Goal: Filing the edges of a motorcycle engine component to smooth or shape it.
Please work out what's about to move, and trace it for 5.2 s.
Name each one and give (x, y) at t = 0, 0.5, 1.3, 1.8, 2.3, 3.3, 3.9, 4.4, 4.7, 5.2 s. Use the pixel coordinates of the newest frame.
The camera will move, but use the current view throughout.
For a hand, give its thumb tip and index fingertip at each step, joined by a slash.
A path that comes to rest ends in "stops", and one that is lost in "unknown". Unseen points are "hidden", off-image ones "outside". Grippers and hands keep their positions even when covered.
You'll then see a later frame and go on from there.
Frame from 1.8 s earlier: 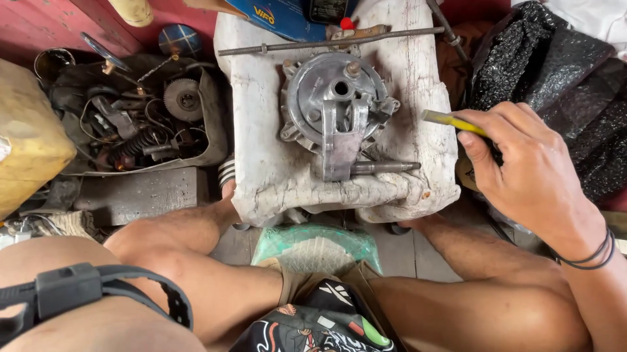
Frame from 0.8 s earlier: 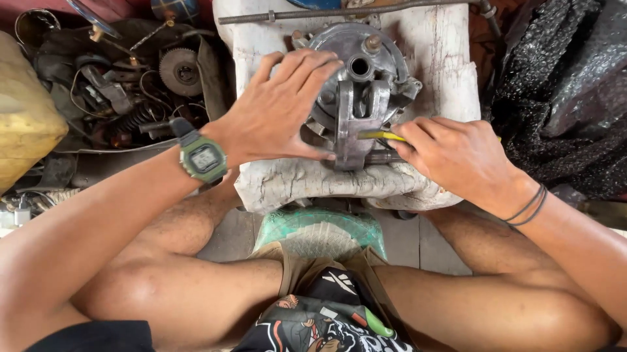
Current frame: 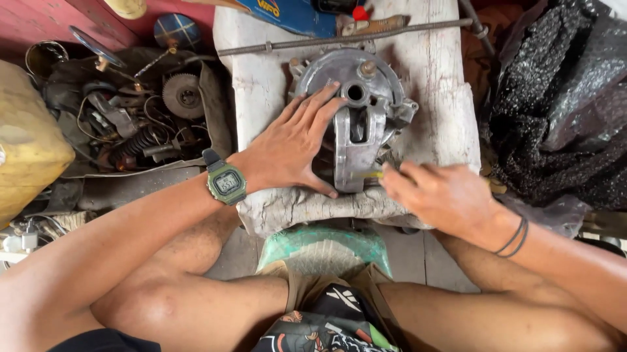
yellow-handled wire brush: (421, 179) (426, 162) (437, 162) (430, 156) (438, 159) (429, 167) (436, 157) (428, 161) stops
left hand: (335, 202)/(341, 97) (336, 197)/(340, 96) (335, 196)/(338, 99) (337, 195)/(340, 97) (338, 194)/(342, 98) (342, 192)/(360, 104) (343, 184)/(358, 104) (341, 181)/(357, 100) stops
right hand: (393, 186)/(395, 162) (398, 162)/(400, 156) (400, 160)/(401, 151) (398, 158)/(406, 147) (404, 159)/(408, 147) (391, 163)/(404, 154) (400, 155)/(408, 148) (393, 157)/(405, 151) (390, 157)/(406, 152) (387, 155)/(404, 150)

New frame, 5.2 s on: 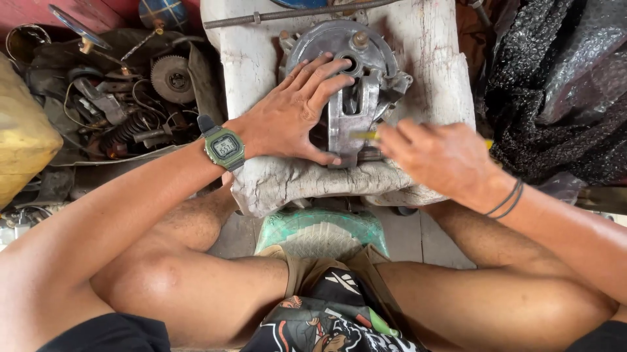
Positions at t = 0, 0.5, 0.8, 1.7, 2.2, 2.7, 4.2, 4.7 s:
yellow-handled wire brush: (421, 140) (417, 154) (418, 152) (425, 141) (415, 151) (417, 149) (421, 139) (417, 144)

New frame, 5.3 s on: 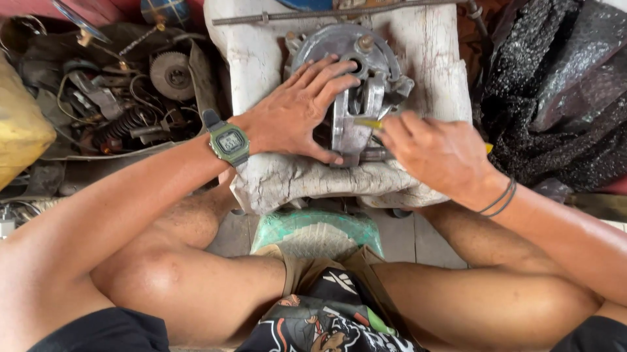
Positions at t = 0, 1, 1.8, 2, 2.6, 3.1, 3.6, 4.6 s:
yellow-handled wire brush: (422, 135) (422, 140) (444, 95) (439, 103) (453, 115) (456, 112) (452, 111) (422, 146)
left hand: (338, 162)/(354, 78) (340, 162)/(354, 77) (351, 169)/(352, 108) (343, 175)/(354, 108) (357, 160)/(350, 117) (360, 148)/(348, 118) (355, 152)/(354, 106) (338, 170)/(362, 78)
right hand: (384, 130)/(397, 126) (388, 126)/(392, 126) (430, 100)/(440, 90) (420, 105)/(420, 88) (409, 112)/(412, 110) (407, 112)/(413, 110) (408, 110)/(408, 108) (388, 137)/(379, 128)

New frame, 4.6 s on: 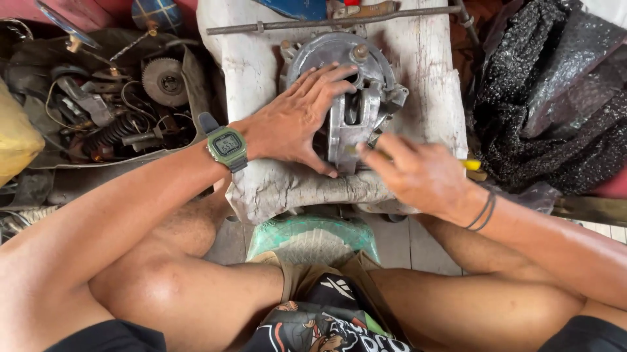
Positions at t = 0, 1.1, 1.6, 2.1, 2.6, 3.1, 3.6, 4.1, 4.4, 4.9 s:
yellow-handled wire brush: (411, 156) (419, 143) (421, 139) (409, 127) (405, 146) (409, 152) (412, 140) (404, 156) (411, 156) (404, 171)
left hand: (330, 179)/(353, 89) (334, 173)/(352, 88) (344, 161)/(355, 114) (338, 140)/(331, 122) (325, 169)/(346, 83) (324, 169)/(345, 84) (324, 165)/(344, 82) (322, 163)/(344, 80) (323, 165)/(343, 81) (316, 160)/(344, 84)
right hand: (379, 147)/(370, 139) (382, 141)/(371, 131) (379, 148)/(383, 133) (406, 134)/(413, 124) (416, 159)/(411, 150) (420, 162)/(412, 149) (416, 153)/(415, 139) (412, 166)/(406, 152) (415, 170)/(416, 162) (406, 179)/(407, 181)

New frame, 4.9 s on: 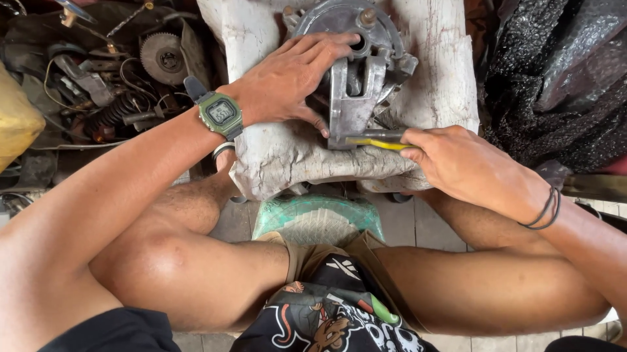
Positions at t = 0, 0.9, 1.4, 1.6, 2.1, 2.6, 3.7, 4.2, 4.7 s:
yellow-handled wire brush: (411, 148) (414, 146) (411, 148) (415, 121) (410, 123) (408, 130) (411, 109) (409, 85) (393, 79)
left hand: (320, 138)/(349, 55) (344, 106)/(357, 47) (345, 97)/(364, 53) (343, 95)/(361, 50) (340, 87)/(359, 41) (339, 84)/(353, 44) (339, 81)/(349, 42) (342, 82)/(353, 40) (342, 86)/(354, 41)
right hand: (413, 156)/(414, 159) (412, 154)/(418, 153) (413, 158)/(422, 153) (418, 133)/(426, 126) (417, 128)/(416, 112) (411, 135)/(416, 122) (413, 113)/(420, 103) (388, 89)/(421, 69) (376, 93)/(407, 55)

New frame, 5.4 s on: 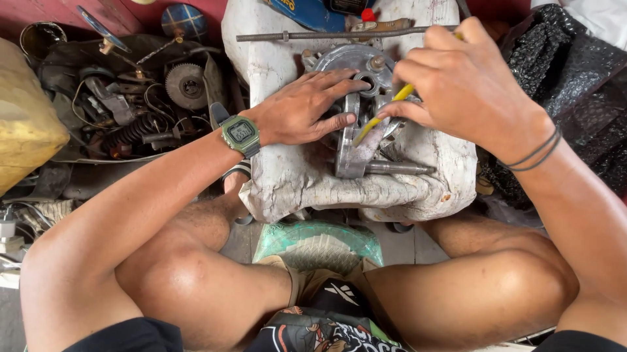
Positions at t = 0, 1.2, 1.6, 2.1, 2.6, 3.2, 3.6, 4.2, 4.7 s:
yellow-handled wire brush: (405, 92) (414, 113) (411, 112) (414, 117) (436, 96) (423, 101) (410, 112) (403, 116) (419, 98)
right hand: (379, 113)/(402, 82) (385, 128)/(420, 103) (388, 121)/(417, 93) (388, 132)/(415, 107) (401, 111)/(427, 85) (386, 127)/(421, 90) (376, 133)/(412, 100) (369, 140)/(404, 114) (368, 123)/(414, 97)

